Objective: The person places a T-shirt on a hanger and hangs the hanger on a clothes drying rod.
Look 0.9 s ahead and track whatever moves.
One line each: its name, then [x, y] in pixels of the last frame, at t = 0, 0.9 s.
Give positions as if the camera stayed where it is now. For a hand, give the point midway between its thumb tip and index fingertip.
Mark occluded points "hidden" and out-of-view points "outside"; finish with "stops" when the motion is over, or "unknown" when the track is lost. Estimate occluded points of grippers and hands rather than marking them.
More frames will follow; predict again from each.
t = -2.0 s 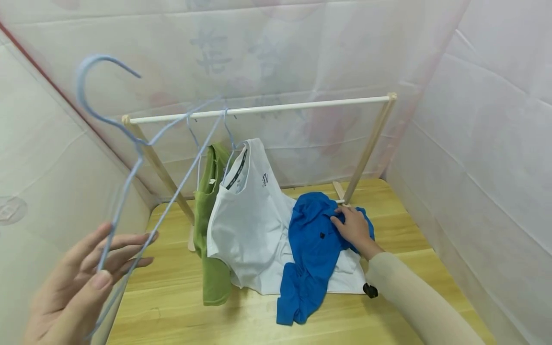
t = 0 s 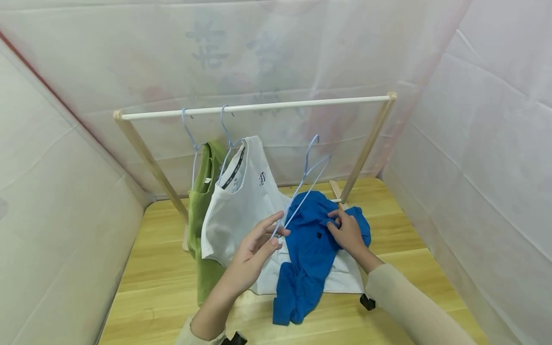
right hand: [333, 221] [333, 208]

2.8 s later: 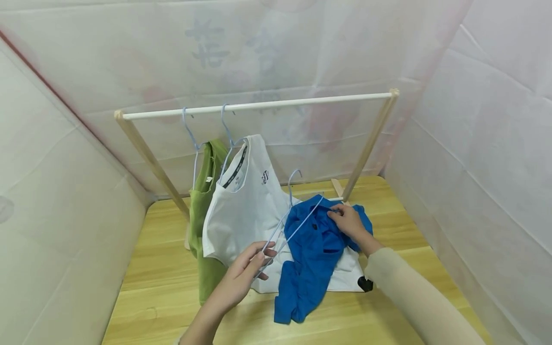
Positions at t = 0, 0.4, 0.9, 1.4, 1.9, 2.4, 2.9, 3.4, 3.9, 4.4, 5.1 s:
light blue wire hanger: [291, 218] [294, 228] [295, 222] [295, 218] [293, 217] [296, 218] [297, 218] [297, 218] [295, 221] [301, 221] [301, 213]
left hand: [272, 252] [271, 262] [276, 254] [279, 249] [277, 248] [280, 249] [281, 249] [284, 249] [281, 252] [286, 250] [285, 243]
right hand: [334, 213] [335, 208] [328, 203] [318, 207] [318, 207] [331, 199] [317, 196] [314, 198] [331, 192] [324, 195] [317, 192]

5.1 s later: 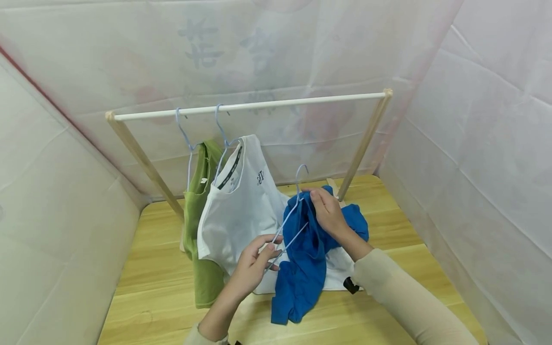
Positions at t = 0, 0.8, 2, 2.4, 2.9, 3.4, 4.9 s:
light blue wire hanger: [297, 213] [295, 212] [296, 206] [296, 205] [296, 203] [300, 198] [328, 174]
blue T-shirt: [309, 245] [307, 244] [307, 242] [307, 242] [307, 243] [307, 241] [315, 227]
left hand: [281, 244] [282, 238] [284, 236] [285, 237] [290, 231] [293, 231] [289, 253]
right hand: [312, 191] [302, 193] [311, 185] [303, 188] [299, 185] [305, 181] [337, 155]

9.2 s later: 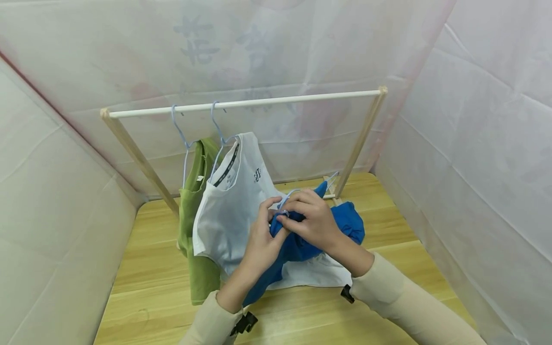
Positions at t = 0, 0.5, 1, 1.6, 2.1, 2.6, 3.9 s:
light blue wire hanger: [284, 208] [303, 192] [300, 189] [288, 189] [286, 191] [285, 193] [281, 192]
blue T-shirt: [298, 244] [299, 229] [298, 226] stops
left hand: [290, 211] [281, 228] [274, 238] [260, 240] [256, 244] stops
right hand: [284, 218] [302, 196] [305, 188] [323, 176] [336, 173] [348, 169] [352, 166]

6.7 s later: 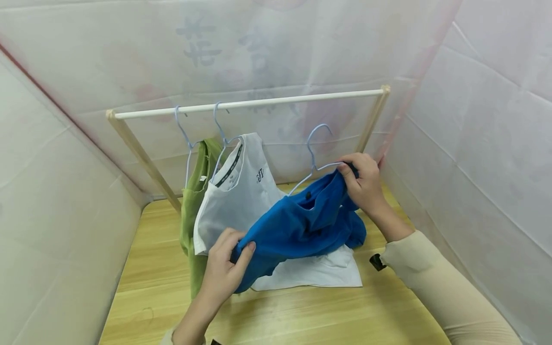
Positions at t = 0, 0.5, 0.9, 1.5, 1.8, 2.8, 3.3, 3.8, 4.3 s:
light blue wire hanger: [314, 173] [324, 169] [319, 177] [310, 183] [311, 186] [309, 187] [311, 188] [314, 183] [314, 173]
blue T-shirt: [304, 224] [305, 223] [306, 226] [309, 233] [311, 232] [310, 233] [308, 237] [310, 237] [312, 233]
left hand: [256, 246] [253, 247] [263, 239] [268, 237] [268, 241] [270, 243] [272, 243] [276, 247] [281, 240]
right hand: [344, 162] [352, 159] [347, 165] [340, 171] [345, 171] [360, 160] [336, 180] [340, 172] [345, 153]

